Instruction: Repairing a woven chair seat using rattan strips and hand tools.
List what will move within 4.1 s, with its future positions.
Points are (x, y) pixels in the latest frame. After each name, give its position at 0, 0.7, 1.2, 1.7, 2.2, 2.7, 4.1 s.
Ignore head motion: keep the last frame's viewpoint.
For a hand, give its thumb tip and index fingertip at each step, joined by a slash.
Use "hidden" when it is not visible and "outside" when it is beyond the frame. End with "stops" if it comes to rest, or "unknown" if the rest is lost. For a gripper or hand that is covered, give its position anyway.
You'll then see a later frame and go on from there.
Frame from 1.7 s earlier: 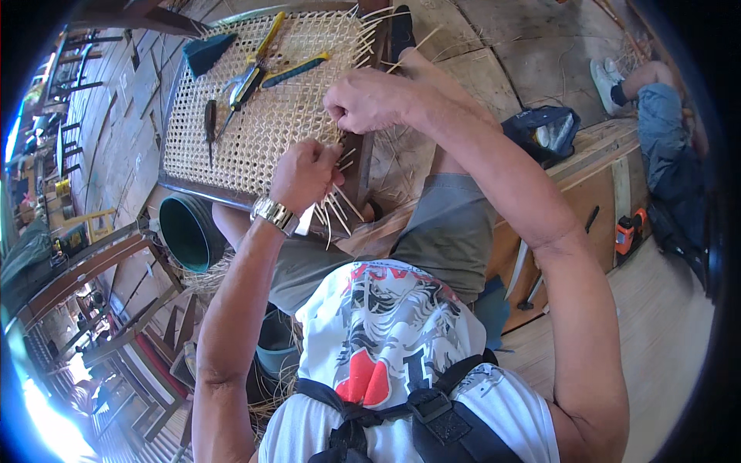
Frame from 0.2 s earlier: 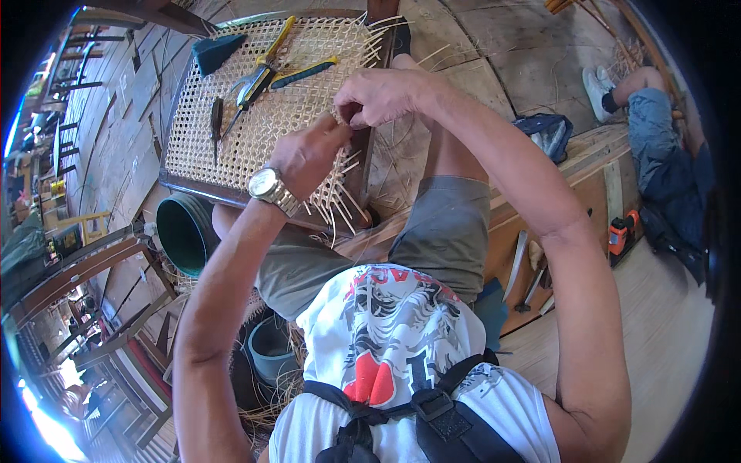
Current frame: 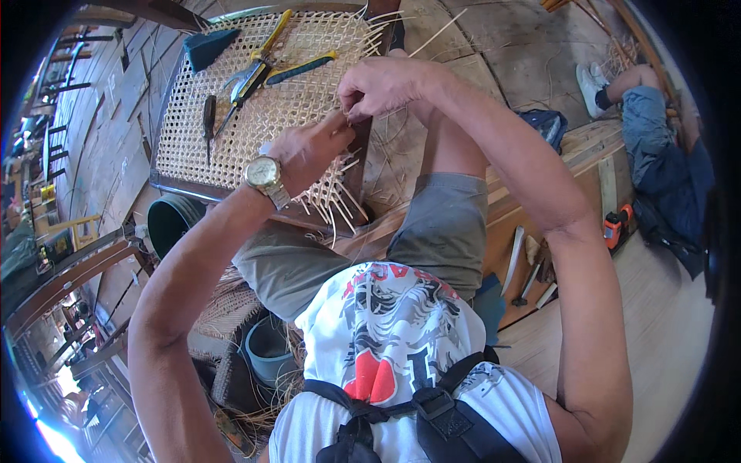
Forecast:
yellow and green pruning shears: (259, 69) (259, 69) (259, 69) (259, 69) (259, 69) (259, 69) (281, 242)
thin rattan strip: (403, 61) (401, 64) (399, 97) (407, 107) (438, 132) (376, 119) (250, 226)
flat metal tweezers: hidden (295, 208) (310, 177) (311, 235) (393, 184) (355, 167) (247, 260)
left hand: (332, 146)/(345, 137) (332, 157)/(328, 188) (332, 171)/(328, 184) (343, 201)/(340, 211) (418, 155)/(416, 146) (387, 149)/(393, 146) (251, 230)/(265, 226)
right hand: (360, 118)/(351, 113) (364, 122)/(366, 113) (368, 117)/(381, 115) (378, 119)/(389, 115) (426, 98)/(420, 101) (374, 114)/(371, 116) (303, 270)/(281, 235)

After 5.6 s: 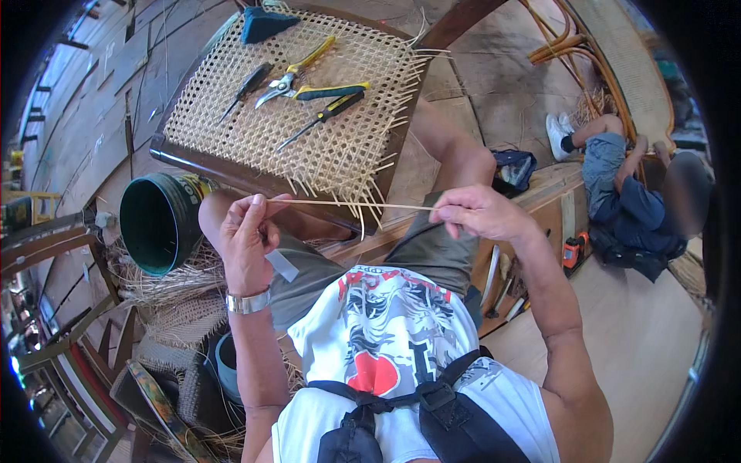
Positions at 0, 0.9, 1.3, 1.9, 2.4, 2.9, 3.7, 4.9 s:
yellow and green pruning shears: (293, 83) (293, 83) (293, 83) (293, 83) (293, 83) (293, 83) (293, 83) (259, 233)
thin rattan strip: (370, 205) (413, 177) (494, 165) (475, 166) (426, 173) (373, 183) (350, 243) (247, 249)
flat metal tweezers: (269, 251) (301, 227) (347, 251) (353, 235) (358, 220) (348, 198) (290, 235) (224, 263)
left hand: (258, 196)/(263, 200) (321, 197)/(326, 208) (366, 246)/(362, 253) (431, 199)/(423, 181) (363, 212)/(371, 218) (360, 173)/(364, 171) (299, 202)/(306, 204) (233, 237)/(239, 236)
right hand: (437, 213)/(435, 224) (501, 151)/(500, 153) (514, 122)/(512, 119) (485, 122)/(484, 119) (494, 87)/(487, 82) (380, 174)/(378, 168) (400, 172)/(404, 149) (250, 252)/(245, 241)

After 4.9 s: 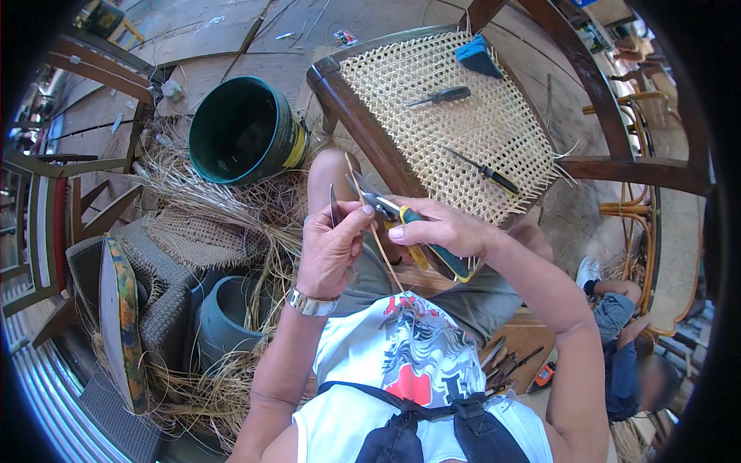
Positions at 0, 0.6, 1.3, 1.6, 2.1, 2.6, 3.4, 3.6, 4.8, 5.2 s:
yellow and green pruning shears: (403, 222) (503, 121) stops
thin rattan strip: (372, 226) (413, 212) (531, 252) (478, 234) (500, 248) (519, 262) (521, 238) (514, 238) (512, 229) (510, 224)
flat metal tweezers: (337, 222) (372, 232) (449, 241) (396, 215) (424, 247) (433, 238) (441, 250) (442, 253) (438, 261) (430, 266)
left hand: (368, 207)/(368, 209) (403, 208)/(398, 208) (474, 248)/(462, 248) (425, 213)/(418, 217) (447, 249)/(440, 250) (441, 240)/(432, 239) (451, 237)/(436, 235) (450, 241)/(433, 246) (453, 236)/(439, 249) (457, 234)/(440, 237)
right hand: (392, 233)/(371, 217) (490, 138)/(501, 102) (515, 245)/(516, 245) (492, 239)/(491, 240) (503, 261)/(519, 243) (497, 246)/(494, 245) (492, 234)/(489, 230) (482, 233)/(483, 230) (479, 226)/(478, 223) (477, 226)/(477, 223)

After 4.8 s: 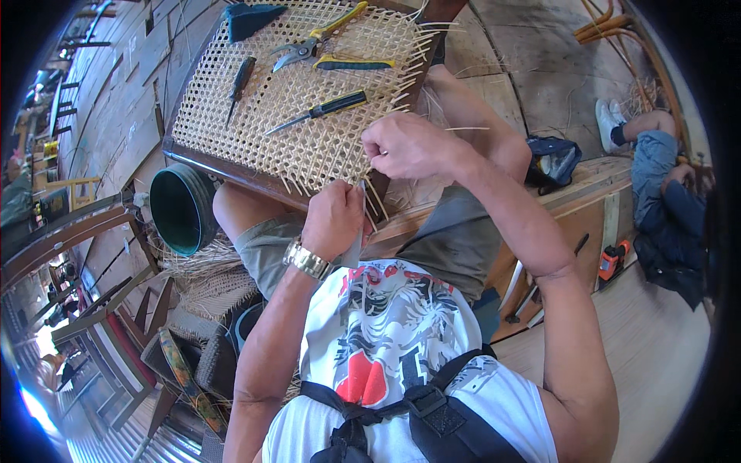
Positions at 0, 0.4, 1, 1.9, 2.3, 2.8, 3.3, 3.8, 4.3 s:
thin rattan strip: (426, 133) (424, 128) (425, 134) (425, 144) (428, 144) (431, 145) (431, 150) (428, 157) (434, 159)
flat metal tweezers: (358, 220) (353, 229) (353, 219) (355, 203) (356, 201) stops
right hand: (378, 159)/(380, 154) (380, 159)/(382, 154) (381, 159)/(386, 154) (381, 159)/(385, 154) (378, 164)/(380, 159) (380, 161)/(382, 160) (378, 162)/(382, 159) (371, 173)/(375, 166) (378, 172)/(382, 167)

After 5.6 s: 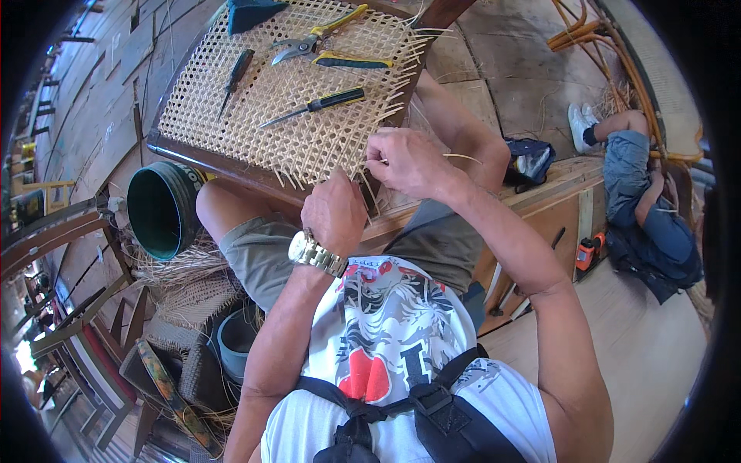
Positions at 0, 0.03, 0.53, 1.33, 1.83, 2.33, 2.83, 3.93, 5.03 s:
thin rattan strip: (426, 155) (426, 156) (422, 158) (409, 141) (428, 139) (418, 155) (417, 156) (421, 148) (439, 178)
flat metal tweezers: (353, 185) (353, 185) hidden hidden (349, 190) (351, 191) (348, 203) (349, 198) (344, 208)
left hand: (352, 184)/(343, 190) (352, 184)/(343, 190) (353, 191)/(344, 188) (351, 187)/(343, 191) (349, 186)/(343, 194) (350, 187)/(346, 193) (344, 183)/(338, 184) (354, 178)/(345, 186) (347, 194)/(349, 215)
right hand: (371, 162)/(380, 158) (372, 162)/(380, 158) (368, 162)/(373, 159) (363, 165)/(368, 159) (372, 164)/(375, 156) (372, 163)/(376, 160) (383, 158)/(387, 157) (404, 157)/(403, 153) (398, 170)/(402, 169)

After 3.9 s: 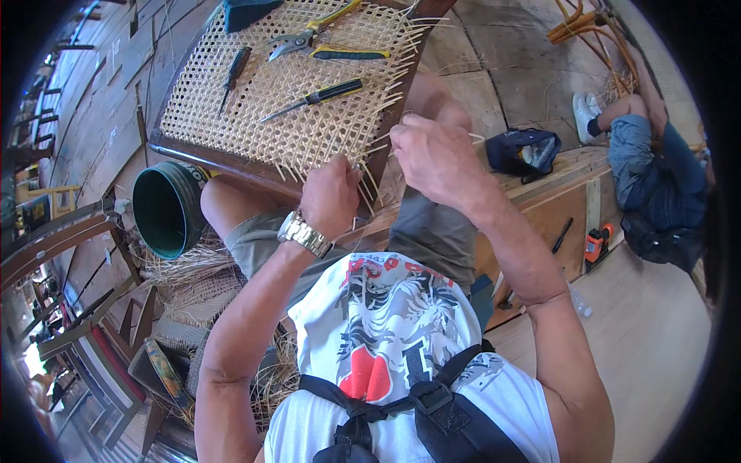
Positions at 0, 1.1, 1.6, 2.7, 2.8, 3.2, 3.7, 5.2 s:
thin rattan strip: (423, 138) (442, 168) (443, 161) (433, 149) (423, 149) (420, 134) (389, 146) (388, 143)
flat metal tweezers: (352, 191) (347, 201) (350, 192) (349, 188) (346, 187) (342, 183) (278, 199) (336, 180)
left hand: (357, 171)/(347, 179) (349, 187)/(352, 209) (355, 192)/(341, 208) (347, 188)/(340, 194) (346, 184)/(341, 193) (341, 175)/(328, 188) (299, 181)/(282, 197) (336, 179)/(327, 187)
right hand: (406, 148)/(405, 144) (399, 161)/(404, 160) (380, 160)/(384, 159) (368, 160)/(370, 155) (364, 160)/(365, 155) (371, 157)/(373, 152) (339, 154)/(340, 144) (351, 157)/(358, 154)

